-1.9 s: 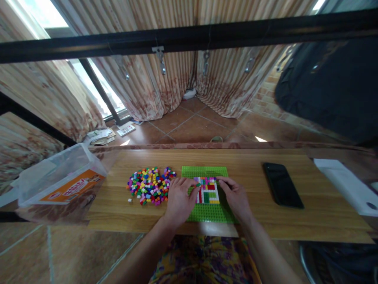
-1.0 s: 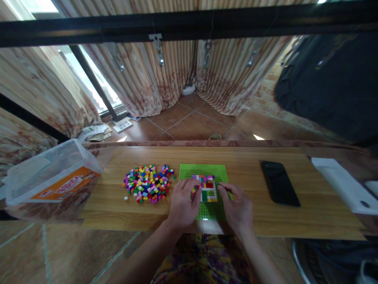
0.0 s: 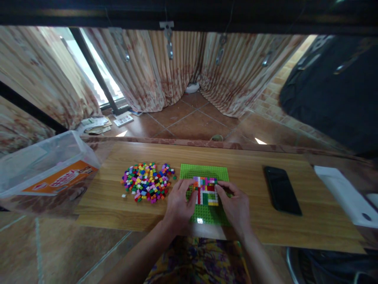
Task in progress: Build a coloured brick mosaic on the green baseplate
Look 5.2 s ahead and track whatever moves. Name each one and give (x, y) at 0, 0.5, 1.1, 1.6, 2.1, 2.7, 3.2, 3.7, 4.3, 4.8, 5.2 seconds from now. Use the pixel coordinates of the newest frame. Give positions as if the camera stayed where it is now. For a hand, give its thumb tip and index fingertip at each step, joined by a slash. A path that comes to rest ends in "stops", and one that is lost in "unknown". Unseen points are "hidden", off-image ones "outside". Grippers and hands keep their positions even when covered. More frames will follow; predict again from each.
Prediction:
small green brick: (175, 177) (175, 177) (175, 177) (175, 177) hidden hidden hidden (204, 182) stops
left hand: (194, 191)/(197, 185) (194, 192)/(196, 185) (193, 192)/(196, 184) (169, 185)/(173, 181) (174, 179)/(177, 181) (205, 187)/(209, 186) (207, 184)/(210, 185) (206, 184)/(210, 184) (205, 184)/(209, 181) (171, 174)/(176, 170) (171, 173)/(174, 173)
right hand: (217, 185)/(216, 185) (218, 176)/(215, 177) (214, 177)/(210, 180) (226, 179)/(216, 178) (222, 181)/(214, 181) (222, 181)/(213, 180) (212, 183)/(212, 179) (212, 182)/(211, 179) (213, 182)/(211, 180) (219, 182)/(212, 181) (219, 183)/(212, 181)

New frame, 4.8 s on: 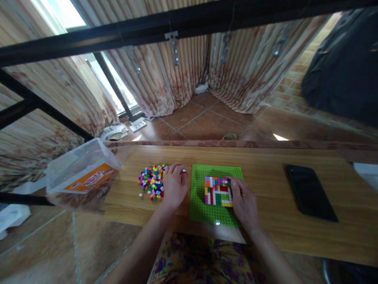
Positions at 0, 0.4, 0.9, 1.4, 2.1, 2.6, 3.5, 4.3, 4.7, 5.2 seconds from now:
small dark blue brick: hidden hidden hidden hidden (219, 226) (238, 200) (226, 183) (223, 181) stops
small white brick: hidden hidden hidden (204, 183) (201, 194) (199, 201) (195, 196) stops
left hand: (183, 174)/(188, 170) (183, 173)/(186, 172) (187, 174)/(191, 173) (207, 187)/(207, 186) (223, 225)/(216, 227) (204, 205)/(202, 202) (197, 199)/(196, 201) (199, 199)/(198, 199) (200, 200)/(199, 199) (197, 198)/(198, 199)
right hand: (233, 182)/(225, 181) (232, 182)/(225, 181) (232, 182)/(225, 181) (222, 191)/(215, 182) (217, 228)/(214, 230) (237, 201)/(234, 202) (227, 186)/(224, 184) (223, 183)/(225, 176) (229, 186)/(231, 177) (201, 202)/(191, 195)

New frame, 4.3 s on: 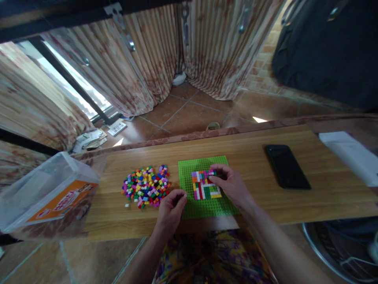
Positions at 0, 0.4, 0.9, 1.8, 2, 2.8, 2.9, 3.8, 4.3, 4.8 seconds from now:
small white brick: (185, 194) (186, 195) (182, 197) (197, 196) (202, 188) (214, 178) (214, 176) (213, 177) hidden hidden
left hand: (188, 198)/(187, 198) (189, 199)/(188, 198) (185, 198)/(187, 198) (183, 200)/(188, 206) (185, 201)/(188, 204) (187, 204)/(189, 205) (187, 204)/(189, 204) (188, 204)/(190, 205) (188, 203)/(191, 203) (189, 205)/(194, 205)
right hand: (209, 177)/(210, 169) (215, 179)/(216, 169) (189, 201)/(178, 197) (200, 199)/(194, 198) (210, 198)/(202, 193) (215, 179)/(212, 176) (215, 178)/(213, 176) (213, 178)/(213, 170) stops

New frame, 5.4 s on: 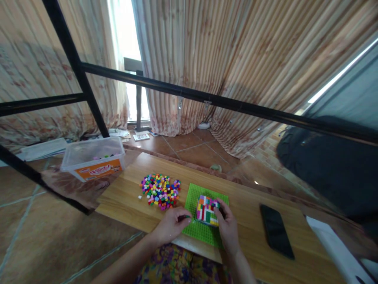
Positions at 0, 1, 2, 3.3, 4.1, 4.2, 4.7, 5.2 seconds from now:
left hand: (190, 220)/(194, 222) (192, 212)/(193, 208) (193, 207)/(193, 202) (198, 210)/(198, 196) (198, 209)/(200, 196) (200, 209)/(201, 196) (177, 192)/(180, 193) (181, 189)/(182, 194)
right hand: (216, 208)/(217, 199) (216, 209)/(217, 199) (210, 208)/(212, 199) (206, 202)/(205, 204) (206, 203)/(207, 203) (209, 202)/(209, 201) (218, 201)/(214, 201) (218, 201)/(214, 200)

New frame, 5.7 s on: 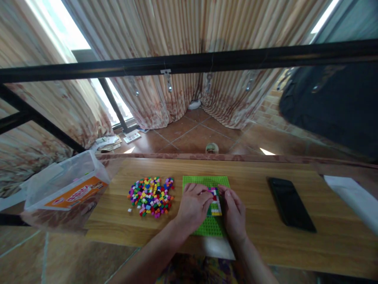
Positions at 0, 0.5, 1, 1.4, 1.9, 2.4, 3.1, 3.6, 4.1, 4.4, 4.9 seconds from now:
left hand: (213, 199)/(214, 201) (206, 197)/(208, 193) (207, 197)/(210, 192) (208, 197)/(210, 192) (208, 198)/(211, 194) (205, 199)/(210, 192) (205, 196)/(209, 187) (206, 197)/(206, 185) (148, 192)/(153, 190) (157, 188)/(156, 192) (171, 191)/(172, 198)
right hand: (226, 193)/(220, 187) (214, 195)/(216, 187) (212, 193)/(214, 187) (212, 194)/(214, 187) (211, 194)/(214, 187) (211, 194)/(214, 186) (211, 193)/(212, 186) (211, 194)/(214, 187) (214, 193)/(214, 187) stops

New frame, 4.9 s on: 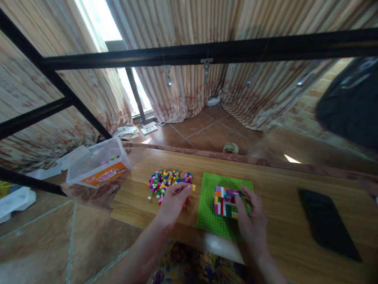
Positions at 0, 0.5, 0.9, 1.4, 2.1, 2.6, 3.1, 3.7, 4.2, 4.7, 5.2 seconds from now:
small yellow brick: (194, 187) (230, 216) (238, 199) (234, 199) stops
left hand: (194, 186)/(193, 192) (230, 213)/(229, 222) (215, 205)/(215, 203) (211, 206)/(214, 204) stops
right hand: (238, 197)/(239, 188) (231, 221)/(229, 212) (237, 201)/(239, 200) (238, 202)/(236, 200) (237, 201)/(237, 201) (238, 200)/(237, 201) (238, 202)/(234, 199) (235, 198)/(234, 197) (239, 195)/(237, 190) (236, 194)/(236, 190) (243, 191)/(236, 188)

